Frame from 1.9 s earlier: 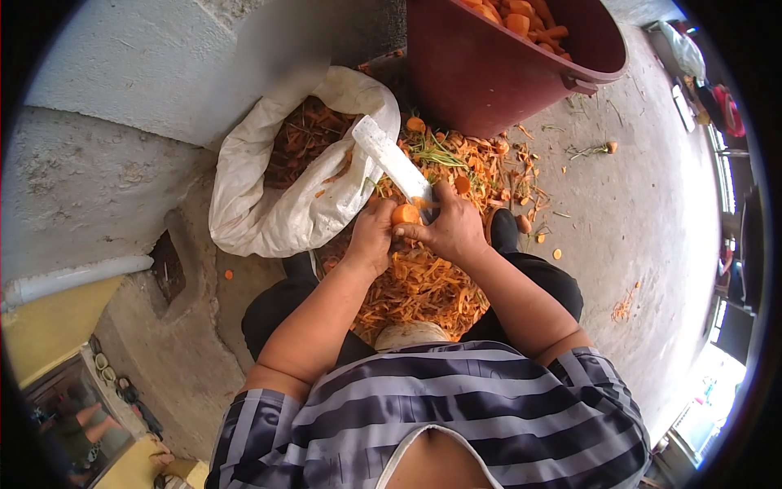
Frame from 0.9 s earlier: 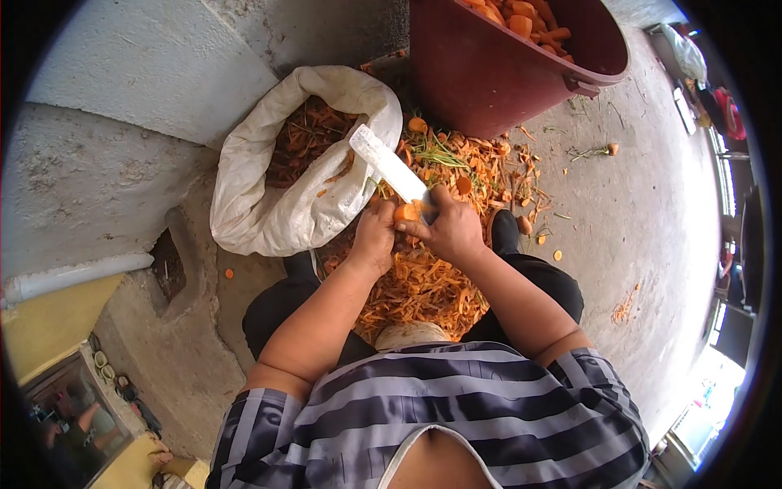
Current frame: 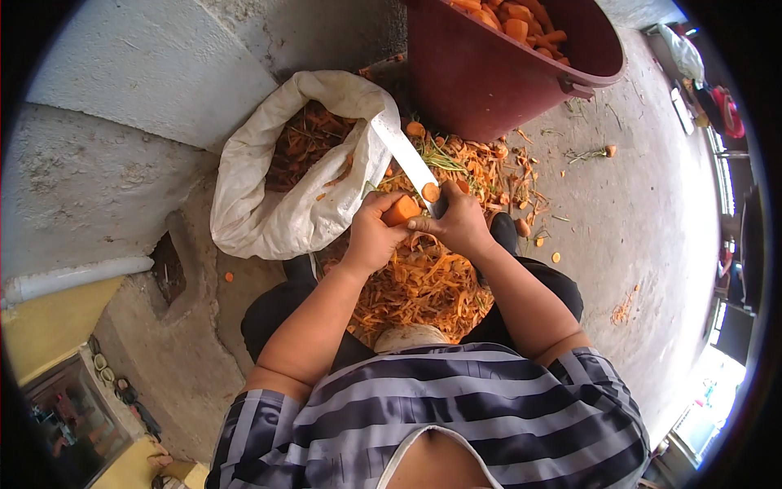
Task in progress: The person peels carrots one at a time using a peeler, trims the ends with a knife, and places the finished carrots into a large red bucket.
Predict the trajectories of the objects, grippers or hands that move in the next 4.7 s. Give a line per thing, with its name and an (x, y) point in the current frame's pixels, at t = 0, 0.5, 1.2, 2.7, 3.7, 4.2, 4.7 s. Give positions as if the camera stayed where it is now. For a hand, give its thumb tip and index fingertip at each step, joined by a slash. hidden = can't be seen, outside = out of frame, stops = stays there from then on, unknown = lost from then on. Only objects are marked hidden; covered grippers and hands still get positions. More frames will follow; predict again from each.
black-handled knife: (415, 169) (420, 174) (506, 237) hidden (645, 189) (615, 188) (586, 187)
thick carrot with green stems: hidden hidden (659, 126) hidden (507, 164) (510, 164) (530, 177)
left hand: (417, 221)/(406, 199) (407, 215)/(399, 206) (549, 96)/(536, 58) (541, 39)/(525, 37) (485, 196)/(482, 162) (489, 199)/(480, 165) (508, 199)/(517, 174)
right hand: (408, 228)/(442, 198) (430, 199)/(449, 196) (503, 225)/(492, 227) (587, 135)/(589, 138) (653, 201)/(652, 189) (559, 78)/(560, 81) (595, 198)/(595, 196)

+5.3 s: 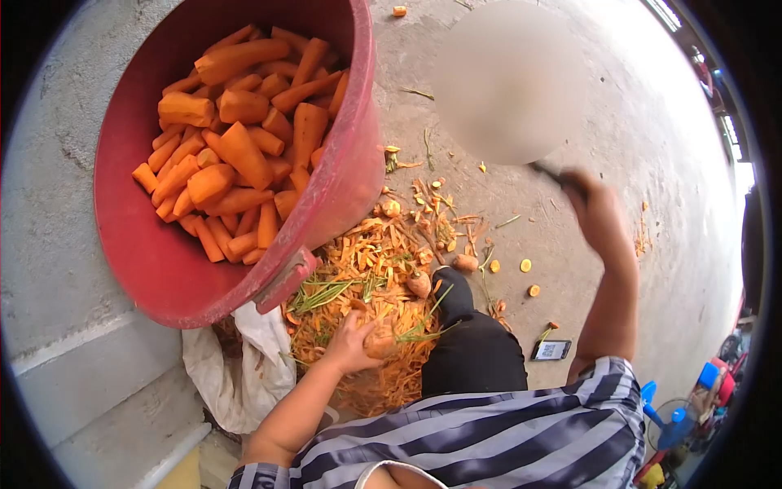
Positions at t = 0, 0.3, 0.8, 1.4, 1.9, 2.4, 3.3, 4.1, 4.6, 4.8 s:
black-handled knife: (552, 174) (596, 57) (523, 156) (389, 333) (352, 420) (406, 381) (393, 372) (299, 356) stops
thick carrot with green stems: (380, 340) (358, 356) (345, 350) (327, 423) (279, 462) (250, 469) (244, 474) (244, 471) stops
small carrot with green stem: hidden hidden hidden (356, 315) (338, 402) hidden hidden hidden hidden hidden
left hand: (381, 362)/(374, 325) (364, 374)/(349, 341) (357, 364)/(335, 338) (340, 435)/(313, 416) (296, 471)/(272, 457) (266, 477)/(245, 464) (260, 483)/(239, 469) (232, 476)/(236, 458) (244, 472)/(247, 452) (232, 471)/(239, 455)
right hand: (569, 189)/(566, 178) (578, 87)/(594, 83) (525, 172)/(532, 169) (433, 345)/(420, 330) (379, 441)/(372, 425) (421, 400)/(429, 388) (415, 395)/(422, 381) (341, 384)/(331, 368) (331, 386)/(343, 378) (327, 393)/(338, 388)

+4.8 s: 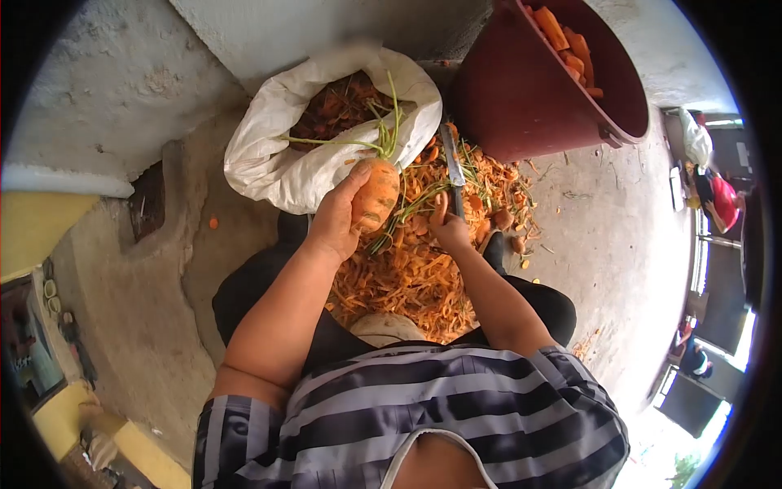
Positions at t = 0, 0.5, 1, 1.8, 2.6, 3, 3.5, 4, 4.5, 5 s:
thick carrot with green stems: (374, 194) (492, 225) (448, 228) (473, 210) (472, 224) (467, 213) (459, 217) (459, 225) (453, 228) (455, 220)
orange Y-shaped peeler: (439, 210) (501, 188) (483, 191) (486, 195) (518, 182) (481, 205) (516, 181) (483, 201) (498, 186) (467, 213)
left hand: (365, 170)/(377, 169) (470, 243)/(485, 211) (438, 192)/(455, 208) (463, 176)/(479, 192) (470, 191)/(484, 209) (459, 185)/(473, 203) (455, 186)/(468, 197) (453, 198)/(465, 207) (448, 197)/(458, 208) (451, 191)/(472, 201)
right hand: (432, 221)/(438, 227) (520, 195)/(481, 195) (472, 189)/(467, 192) (520, 175)/(513, 177) (529, 169)/(527, 172) (503, 193)/(500, 188) (537, 166)/(537, 170) (507, 174)/(509, 182) (521, 166)/(524, 170) (488, 187)/(492, 188)

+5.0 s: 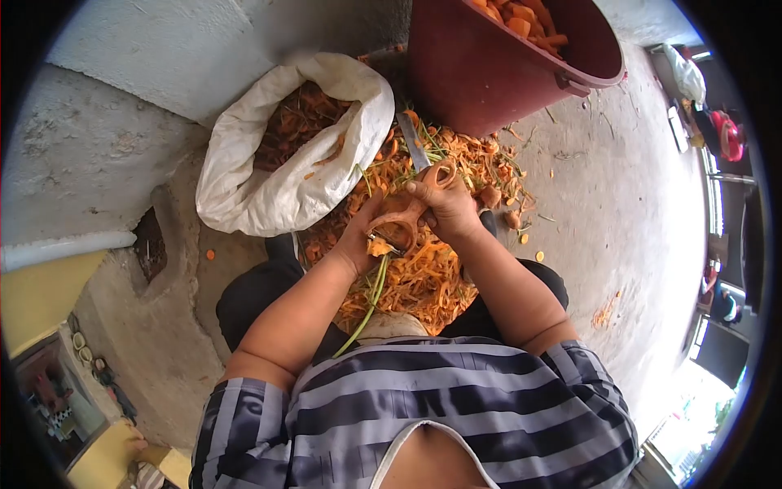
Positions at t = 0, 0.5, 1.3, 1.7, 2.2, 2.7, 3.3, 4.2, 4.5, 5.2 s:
orange Y-shaped peeler: (413, 210) (472, 165) (462, 166) (460, 168) (453, 178) (465, 162) (464, 166) (455, 169) (459, 167) (440, 181)
left hand: (383, 193)/(411, 197) (382, 194)/(403, 204) (388, 202)/(406, 209) (385, 198)/(407, 206) (387, 200)/(408, 207) (378, 190)/(397, 200) (383, 198)/(399, 210) stops
right hand: (412, 183)/(421, 181) (472, 144)/(480, 152) (466, 142)/(471, 150) (464, 139)/(466, 148) (458, 150)/(459, 160) (468, 138)/(472, 144) (470, 140)/(474, 145) (459, 144)/(463, 150) (457, 143)/(461, 146) (446, 150)/(451, 155)

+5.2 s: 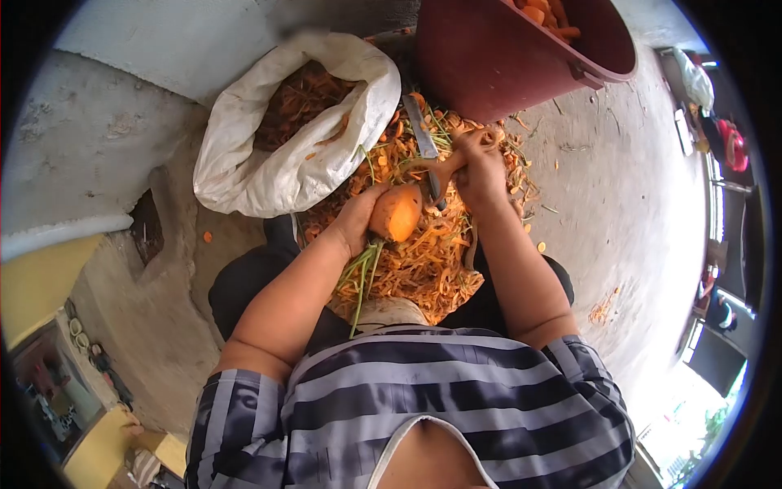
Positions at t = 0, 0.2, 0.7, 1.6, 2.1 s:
orange Y-shaped peeler: (450, 164) (415, 197) (462, 153) (416, 198) (433, 182)
right hand: (458, 133)/(463, 138) (410, 163)/(421, 163) (464, 129)/(470, 132) (420, 166)/(429, 168) (438, 143)/(446, 151)

